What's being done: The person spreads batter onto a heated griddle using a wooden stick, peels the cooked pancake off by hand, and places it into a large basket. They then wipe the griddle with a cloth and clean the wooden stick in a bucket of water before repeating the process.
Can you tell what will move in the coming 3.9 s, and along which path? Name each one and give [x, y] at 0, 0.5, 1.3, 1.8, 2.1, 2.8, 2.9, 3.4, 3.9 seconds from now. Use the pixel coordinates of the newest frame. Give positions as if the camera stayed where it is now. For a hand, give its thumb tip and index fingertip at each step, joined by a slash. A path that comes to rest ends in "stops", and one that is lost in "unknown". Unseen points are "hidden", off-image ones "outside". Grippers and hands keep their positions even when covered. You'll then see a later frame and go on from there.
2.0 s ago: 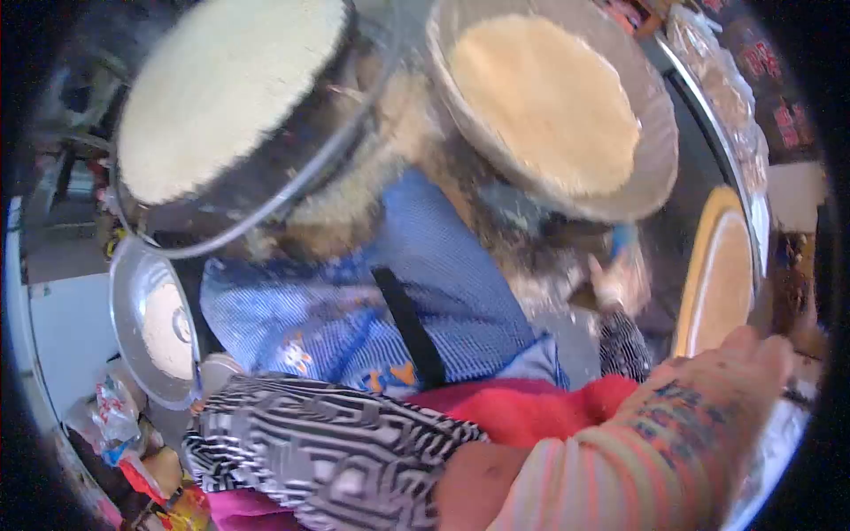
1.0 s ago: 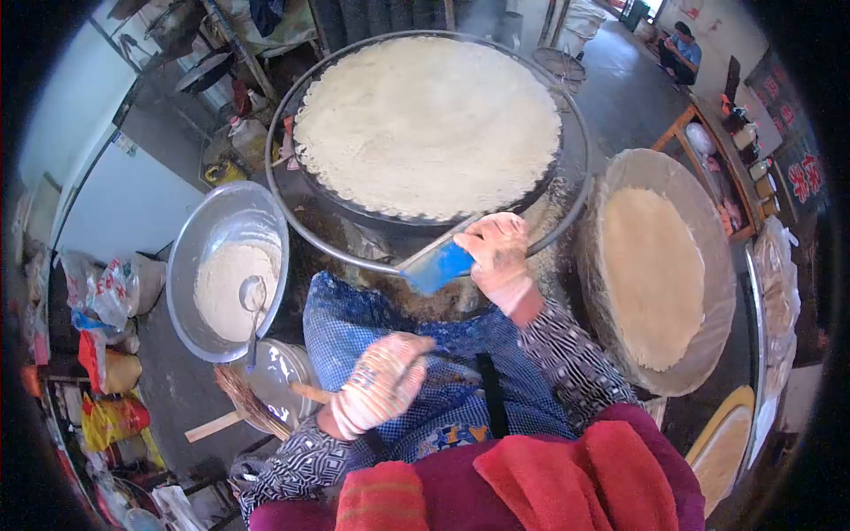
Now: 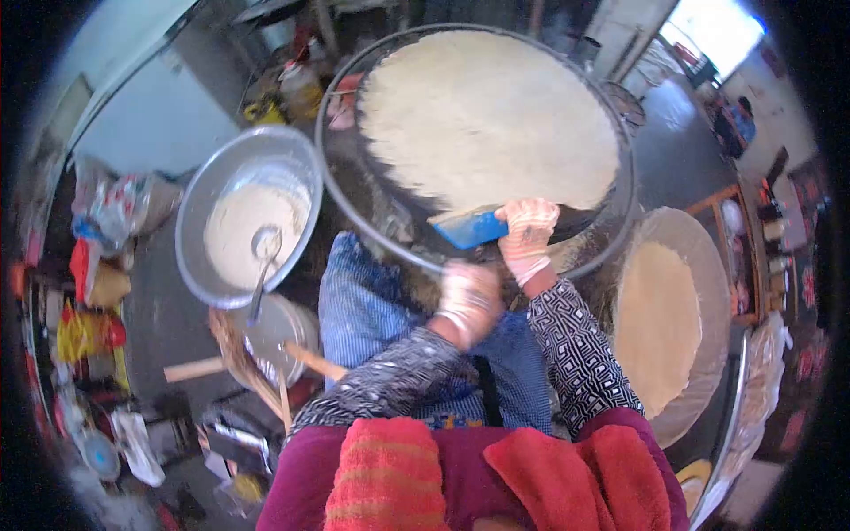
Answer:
blue scraper: [470, 227] [478, 224] [472, 223] [469, 226] [472, 221] [396, 141] [403, 135] [400, 126] [404, 121]
large thin pancake: [486, 126] [486, 126] [486, 126] [487, 121] [489, 118] [507, 98] [513, 102] [498, 96] [493, 94]
round rotating griddle with metal ring: [483, 139] [479, 143] [479, 143] [485, 138] [487, 134] [495, 126] [495, 126] [495, 126] [485, 127]
left hand: [487, 298]/[480, 284] [348, 367]/[335, 351] [299, 198]/[305, 173] [330, 191]/[338, 173] [409, 265]/[403, 264] [385, 308]/[382, 289] [367, 300]/[366, 284] [305, 222]/[301, 195] [330, 176]/[336, 168]
right hand: [506, 220]/[502, 214] [505, 212]/[508, 214] [502, 210]/[504, 210] [506, 221]/[497, 213] [512, 217]/[498, 208] [435, 147]/[437, 151] [435, 143]/[437, 149] [434, 137]/[435, 136] [436, 130]/[435, 127]

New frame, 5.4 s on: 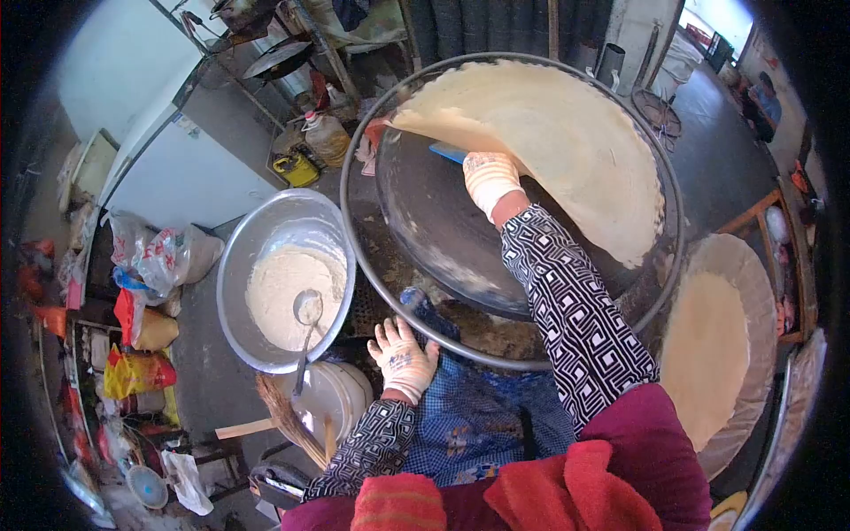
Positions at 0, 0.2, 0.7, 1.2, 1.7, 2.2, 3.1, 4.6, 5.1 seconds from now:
blue scraper: [449, 154] [452, 151] [576, 190] [668, 235] [633, 524] [676, 509] hidden hidden hidden
large thin pancake: [551, 139] [550, 134] [524, 136] [528, 161] [528, 161] [528, 161] [528, 161] [545, 115] [524, 161]
left hand: [435, 344]/[396, 318] [437, 348]/[399, 321] [434, 349]/[399, 323] [430, 350]/[395, 330] [434, 335]/[398, 313] [423, 334]/[390, 304] [499, 399]/[496, 371] [443, 283]/[413, 236] [430, 315]/[420, 311]
right hand: [475, 169]/[476, 172] [477, 165]/[478, 167] [493, 166]/[493, 153] [669, 269]/[671, 268] outside/[628, 529] [657, 504]/[665, 511] [575, 385]/[585, 366] [621, 228]/[615, 209] [582, 316]/[599, 280]

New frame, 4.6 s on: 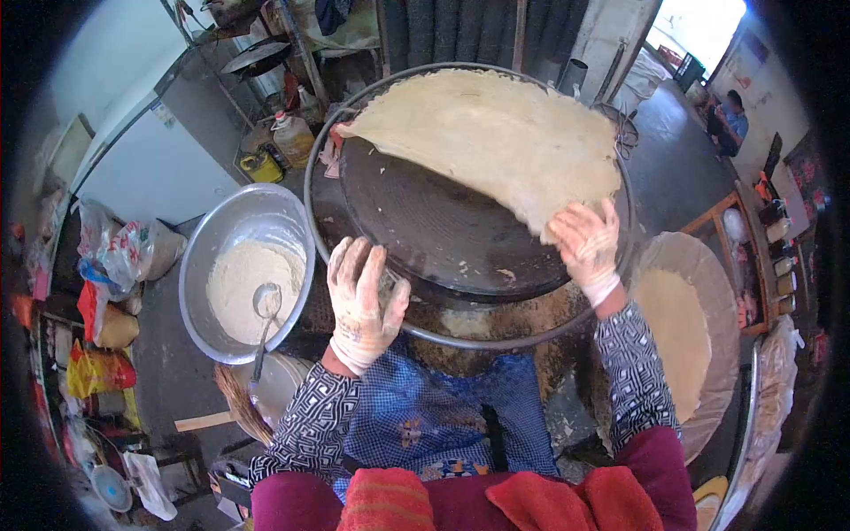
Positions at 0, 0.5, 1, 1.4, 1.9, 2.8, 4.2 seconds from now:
large thin pancake: [498, 139] [475, 181] [466, 176] [467, 175] [481, 156] [498, 210] [663, 367]
left hand: [400, 283]/[378, 245] [386, 312]/[377, 308] [426, 333]/[419, 298] [391, 259]/[382, 209] [425, 238]/[435, 219] [442, 361]/[453, 332] [364, 311]/[357, 294]
right hand: [559, 240]/[554, 224] [521, 315]/[536, 284] [434, 267]/[435, 233] [453, 269]/[468, 241] [491, 244]/[497, 242] [575, 290]/[568, 286] [615, 380]/[613, 382]

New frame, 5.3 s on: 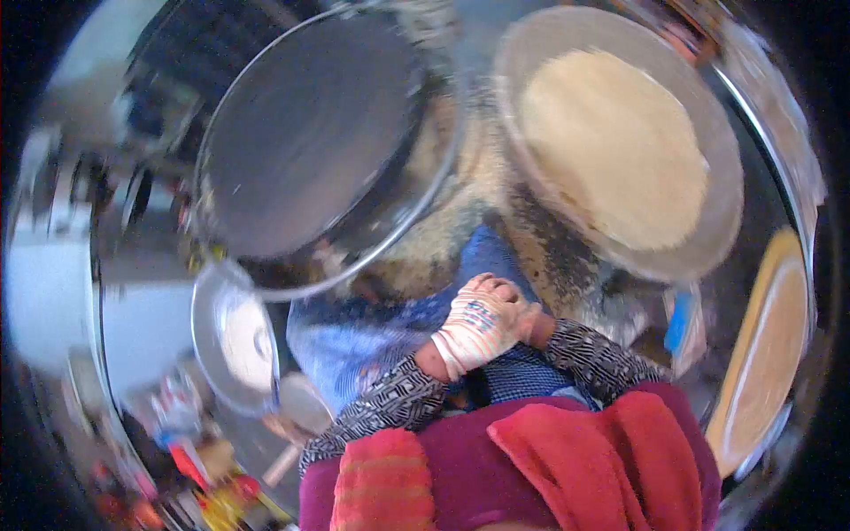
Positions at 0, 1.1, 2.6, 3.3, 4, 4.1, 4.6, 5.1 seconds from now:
blue scraper: [680, 321] [659, 305] [247, 273] [252, 262] [248, 268] [243, 273] [408, 67] [690, 325]
round rotating griddle with metal ring: [316, 137] [316, 137] [300, 128] [292, 141] stops
left hand: [524, 326]/[524, 308] [435, 356]/[434, 344] [211, 254]/[225, 249] [285, 323]/[264, 317] [299, 313]/[277, 314] [299, 313]/[277, 314] [305, 310]/[286, 312] [262, 300]/[234, 286]
right hand: [474, 317]/[469, 312] [642, 321]/[666, 317] [264, 236]/[263, 241] [268, 228]/[272, 226] [266, 234]/[268, 234] [266, 241]/[264, 240] [430, 88]/[439, 87] [681, 336]/[694, 328]

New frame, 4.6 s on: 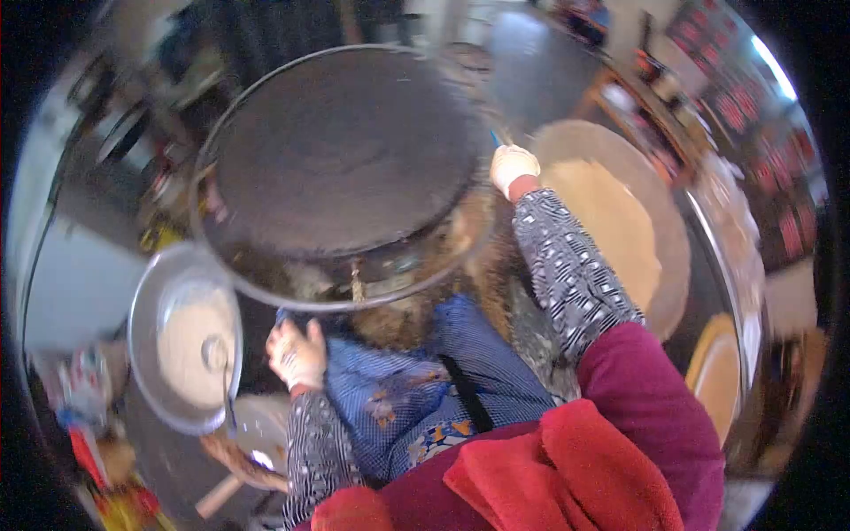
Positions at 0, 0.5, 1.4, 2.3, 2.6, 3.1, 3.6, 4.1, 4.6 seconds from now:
blue scraper: [498, 139] [639, 379] hidden hidden hidden hidden hidden hidden hidden
straw brush: [243, 463] [243, 463] [243, 463] [243, 463] [243, 463] [243, 463] [243, 463] [236, 465] [272, 462]
flat wooden stick: [310, 482] [310, 482] [310, 482] [310, 482] [310, 482] [310, 482] [313, 469] [291, 502] [291, 502]
flat wooden stick: hidden hidden [295, 503] [295, 503] [295, 503] [295, 503] [295, 503] [262, 424] [275, 430]
left hand: [313, 326]/[287, 324] [256, 304]/[232, 276] [452, 389]/[445, 388] outside outside [318, 512]/[292, 502] [314, 490]/[296, 487] [252, 465]/[236, 475] [311, 486]/[279, 475]
right hand: [499, 161]/[501, 162] [634, 389]/[643, 383] [468, 345]/[465, 334] [435, 356]/[442, 349] [439, 351]/[445, 345] [407, 353]/[412, 357] [288, 497]/[283, 490] [258, 423]/[257, 416] [282, 437]/[282, 432]

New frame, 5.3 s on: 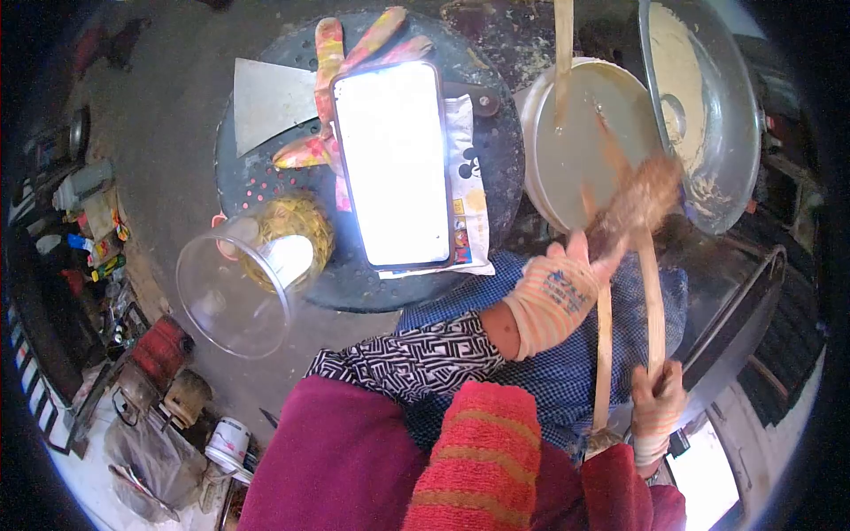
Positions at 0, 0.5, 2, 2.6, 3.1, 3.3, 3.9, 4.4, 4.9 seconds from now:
round rotating griddle with metal ring: [737, 342] [737, 342] [733, 340] [717, 355] [733, 338] stops
straw brush: [628, 216] [639, 272] [591, 85] [590, 81] [594, 85] [596, 82] stops
flat wooden stick: [604, 325] [604, 325] [604, 325] [604, 325] [604, 325] [604, 325] [597, 318] [612, 329] [578, 329]
flat wooden stick: [648, 272] [645, 252] [602, 289] stops
left hand: [578, 279]/[613, 237] [567, 325]/[615, 302] [590, 161]/[599, 98] [587, 158]/[595, 95] [591, 146]/[604, 100] [594, 143]/[607, 100] [598, 146]/[603, 100] [600, 151]/[601, 96] [598, 143]/[613, 98]
right hand: [644, 373]/[654, 374] [655, 356]/[637, 365] [725, 306]/[709, 309] [625, 426]/[633, 426] [691, 357]/[691, 336] [673, 352]/[686, 304] [586, 345]/[611, 290] [612, 337]/[616, 298] [625, 319]/[636, 294]

